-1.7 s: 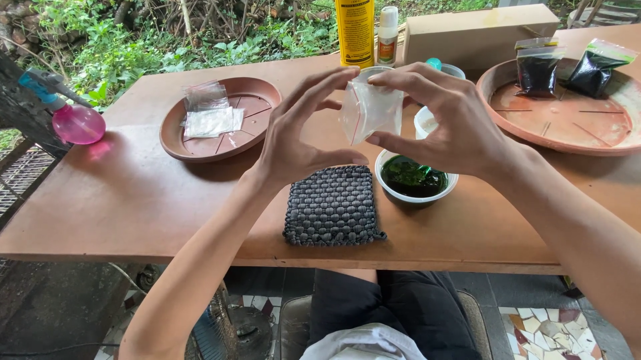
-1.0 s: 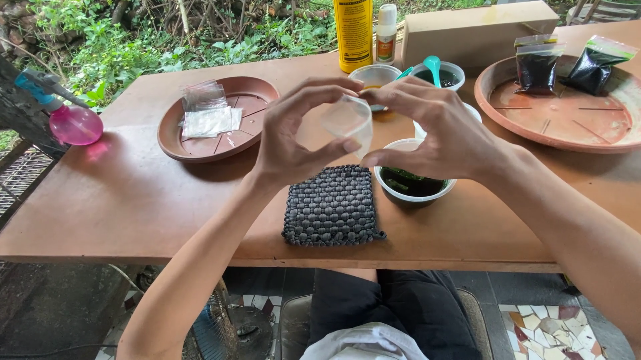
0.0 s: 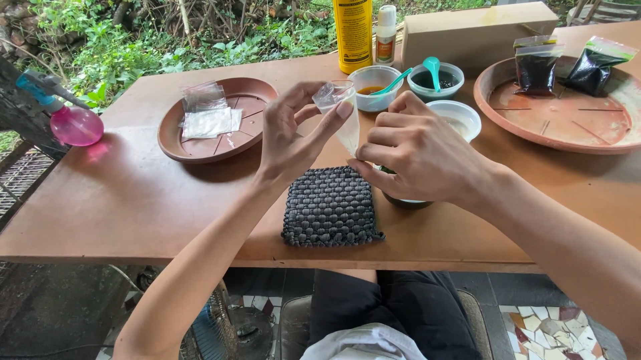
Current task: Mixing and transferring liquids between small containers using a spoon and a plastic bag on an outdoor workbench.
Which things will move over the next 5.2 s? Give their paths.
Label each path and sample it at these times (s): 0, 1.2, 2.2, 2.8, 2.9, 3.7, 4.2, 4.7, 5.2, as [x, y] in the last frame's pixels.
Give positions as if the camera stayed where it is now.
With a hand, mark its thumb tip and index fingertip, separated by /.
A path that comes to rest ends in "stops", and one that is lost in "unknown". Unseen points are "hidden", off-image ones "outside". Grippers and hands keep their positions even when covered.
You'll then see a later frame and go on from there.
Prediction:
small clear zip bag: [342, 115] [341, 131] [348, 142] [352, 141] [353, 140] [351, 139] [351, 141] [352, 143] [352, 146]
teal plastic soup spoon: hidden [424, 156] [405, 148] [414, 141] [415, 141] [415, 144] [406, 153] [408, 147] [416, 135]
left hand: [347, 109]/[337, 90] [364, 151]/[349, 106] [367, 143]/[360, 125] [369, 152]/[361, 120] [370, 153]/[362, 120] [370, 154]/[361, 115] [370, 153]/[360, 120] [370, 154]/[360, 122] [373, 160]/[362, 122]
right hand: [348, 164]/[372, 163] [415, 151]/[427, 147] [389, 122]/[404, 137] [394, 112]/[402, 108] [394, 121]/[412, 117] [392, 121]/[401, 116] [389, 140]/[399, 143] [390, 128]/[416, 146] [402, 94]/[427, 123]

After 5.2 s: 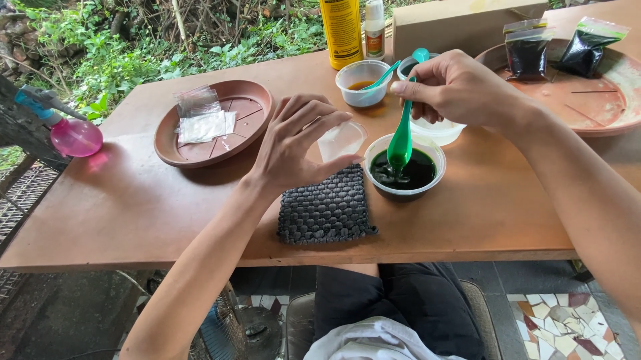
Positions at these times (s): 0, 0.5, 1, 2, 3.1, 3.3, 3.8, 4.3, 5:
small clear zip bag: [340, 143] [344, 157] [344, 166] [346, 160] [347, 160] [345, 165] [346, 160] stops
teal plastic soup spoon: [404, 128] [403, 106] [367, 114] [400, 126] [393, 106] [369, 120] [401, 91] [399, 124] [398, 137]
left hand: [363, 156]/[349, 118] [360, 164]/[356, 134] [361, 162]/[358, 136] [360, 170]/[359, 139] stops
right hand: [388, 88]/[416, 116] [401, 65]/[408, 89] [370, 85]/[372, 93] [387, 89]/[407, 113] [398, 61]/[403, 88] [369, 84]/[377, 101] [409, 36]/[417, 65] [389, 85]/[399, 106] [382, 100]/[408, 124]

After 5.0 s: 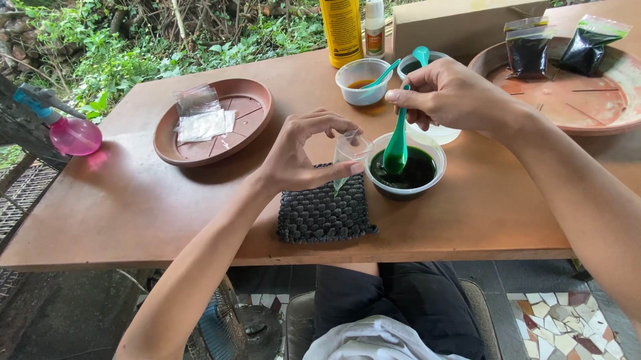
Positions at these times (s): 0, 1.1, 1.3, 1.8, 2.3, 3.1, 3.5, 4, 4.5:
small clear zip bag: [349, 155] [346, 157] [345, 153] [346, 149] stops
teal plastic soup spoon: [400, 134] [364, 118] [364, 115] [360, 119] [367, 108] [400, 118] [398, 123] [398, 132] [410, 99]
left hand: [361, 168]/[360, 135] [359, 163]/[357, 133] [357, 162]/[359, 126] [360, 160]/[352, 132] [358, 152]/[354, 132] [355, 147]/[356, 122] [353, 148]/[358, 123] [354, 151]/[357, 123] [355, 156]/[357, 128]
right hand: [384, 97]/[409, 121] [365, 98]/[368, 98] [365, 100]/[368, 99] [359, 109]/[362, 107] [373, 78]/[377, 88] [394, 77]/[402, 98] [388, 85]/[398, 107] [385, 95]/[396, 115] [409, 62]/[410, 83]

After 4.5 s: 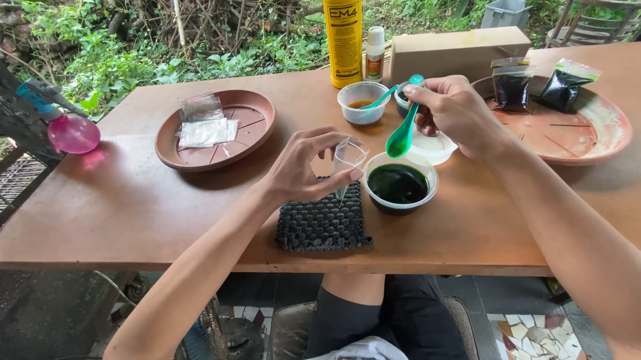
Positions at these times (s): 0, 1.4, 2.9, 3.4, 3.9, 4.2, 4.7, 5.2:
teal plastic soup spoon: [408, 124] [399, 140] [366, 135] [421, 111] [408, 137] [406, 139] [401, 148] [400, 152]
left hand: [357, 173]/[360, 147] [355, 167]/[360, 147] [363, 173]/[357, 164] [362, 174]/[358, 160] [362, 174]/[356, 161] [362, 174]/[362, 158] stops
right hand: [408, 90]/[409, 109] [391, 102]/[398, 122] [376, 112]/[377, 120] [427, 59]/[434, 93] [399, 96]/[406, 118] [396, 100]/[406, 120] [386, 112]/[406, 135] [392, 115]/[396, 137]

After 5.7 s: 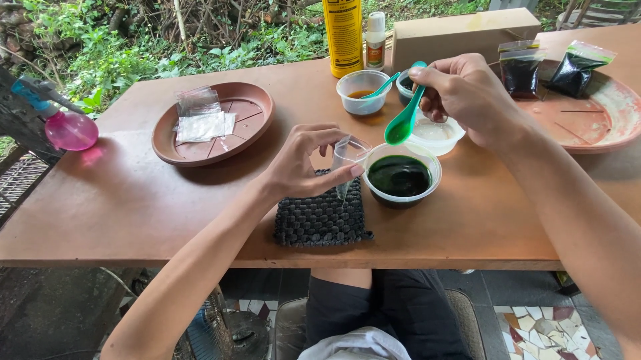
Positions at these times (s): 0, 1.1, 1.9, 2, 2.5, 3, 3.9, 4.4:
teal plastic soup spoon: [410, 110] [396, 99] [405, 122] [405, 122] [403, 125] [399, 132] [397, 142] [404, 112]
right hand: [410, 71]/[414, 100] [411, 45]/[413, 77] [397, 76]/[407, 104] [396, 77]/[406, 105] [394, 81]/[414, 107] [388, 90]/[399, 112] [387, 101]/[395, 126] [407, 64]/[412, 94]

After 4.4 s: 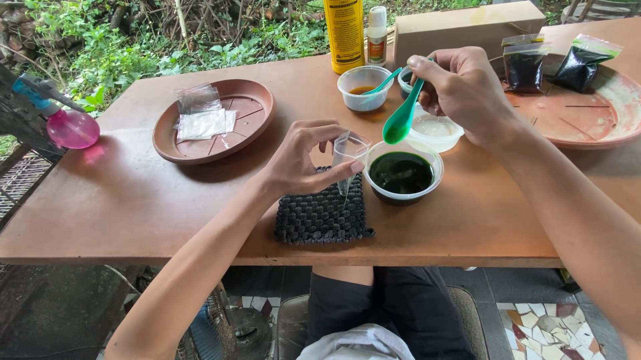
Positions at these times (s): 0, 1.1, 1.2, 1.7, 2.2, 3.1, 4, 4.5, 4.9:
small clear zip bag: [348, 158] [349, 153] [349, 153] [346, 151] [346, 151] [346, 150] stops
teal plastic soup spoon: [407, 107] [421, 82] [421, 96] [403, 124] [397, 140] stops
left hand: [362, 165]/[362, 146] [355, 161]/[358, 141] [356, 160]/[360, 140] [355, 153]/[358, 136] [354, 151]/[360, 135] [354, 153]/[359, 134] [350, 149]/[353, 133] [350, 151]/[352, 131] [352, 152]/[355, 126]
right hand: [409, 59]/[415, 89] [445, 16]/[433, 55] [424, 41]/[425, 74] [397, 88]/[401, 106] [385, 121]/[390, 130] [388, 121]/[393, 128] [384, 120]/[391, 128] [384, 124]/[391, 131] [384, 125]/[394, 135]

